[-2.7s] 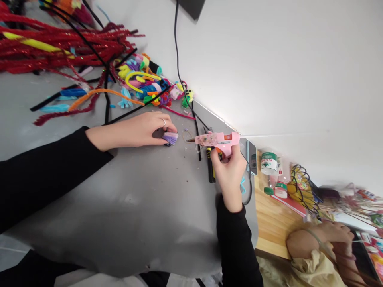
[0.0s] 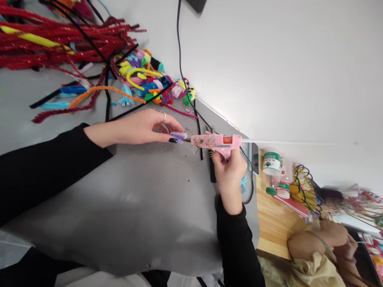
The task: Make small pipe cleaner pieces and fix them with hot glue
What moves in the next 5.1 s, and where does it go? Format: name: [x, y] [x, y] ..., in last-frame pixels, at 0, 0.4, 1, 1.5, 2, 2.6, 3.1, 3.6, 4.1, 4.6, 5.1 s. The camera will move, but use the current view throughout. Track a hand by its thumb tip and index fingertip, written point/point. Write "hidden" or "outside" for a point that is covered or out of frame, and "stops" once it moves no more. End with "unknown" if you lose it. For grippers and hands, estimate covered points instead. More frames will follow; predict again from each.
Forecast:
right hand: [219, 153]/[220, 144] [219, 153]/[219, 145] [220, 153]/[220, 146] [222, 151]/[224, 146] [221, 151]/[224, 146] [218, 152]/[221, 150] [216, 152]/[218, 150] [218, 152]/[220, 149] [218, 152]/[220, 151] stops

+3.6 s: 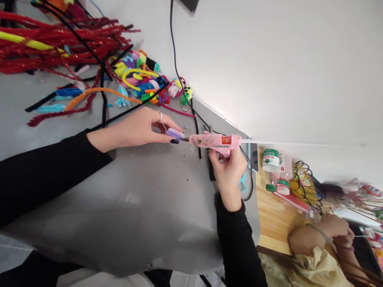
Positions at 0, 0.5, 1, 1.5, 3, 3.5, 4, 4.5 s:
small purple pipe cleaner piece: [175, 134] [175, 135] [174, 134] [174, 130] [173, 138] [173, 137] [175, 143] [176, 144]
left hand: [176, 140]/[180, 136] [175, 142]/[180, 136] [177, 143]/[180, 136] [178, 140]/[180, 134] [175, 146]/[178, 141] [176, 148]/[179, 141] [176, 150]/[179, 145] [177, 151]/[179, 146]
right hand: [216, 150]/[218, 148] [216, 150]/[218, 150] [215, 150]/[218, 150] [216, 150]/[219, 151] [215, 150]/[217, 156] stops

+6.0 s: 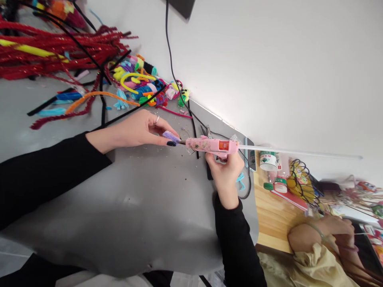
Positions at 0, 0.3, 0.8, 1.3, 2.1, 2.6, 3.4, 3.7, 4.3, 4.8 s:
pink hot glue gun: [213, 147] [213, 147] [218, 144] [218, 144] [206, 141] [216, 141] [209, 144] stops
small purple pipe cleaner piece: [171, 137] [171, 138] [171, 138] [171, 137] [189, 106] [180, 104] stops
left hand: [173, 146]/[175, 140] [173, 145]/[175, 141] [174, 143]/[176, 141] [174, 143]/[176, 140] [191, 112]/[191, 109] [183, 107]/[182, 105] stops

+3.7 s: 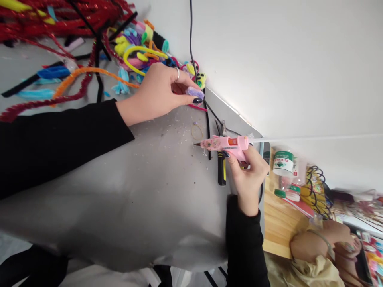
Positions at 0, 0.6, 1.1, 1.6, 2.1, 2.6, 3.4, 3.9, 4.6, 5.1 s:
right hand: [227, 151]/[235, 162] [228, 152]/[235, 161] [228, 152]/[234, 161] [228, 153]/[235, 163] [237, 157]/[236, 154] [237, 156]/[235, 159] [236, 156]/[235, 158] [236, 157]/[233, 157] stops

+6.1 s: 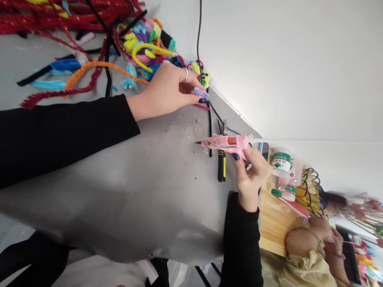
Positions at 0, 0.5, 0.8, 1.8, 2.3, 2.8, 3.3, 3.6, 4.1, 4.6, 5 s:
pink hot glue gun: [226, 143] [229, 143] [226, 143] [223, 145] [225, 143] [228, 142] [228, 144] [229, 143] [225, 143] [238, 138] [234, 147]

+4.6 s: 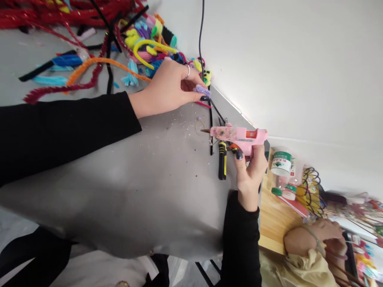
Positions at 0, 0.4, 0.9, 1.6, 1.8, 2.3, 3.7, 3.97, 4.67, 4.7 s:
pink hot glue gun: [239, 136] [235, 146] [228, 149] [226, 150] [226, 150] [226, 149] [226, 149] [229, 147] stops
right hand: [235, 152]/[238, 146] [231, 153]/[238, 157] [233, 155]/[237, 163] [234, 154]/[234, 159] [234, 153]/[234, 159] [233, 151]/[236, 161] [232, 149]/[234, 158] [235, 149]/[235, 157] stops

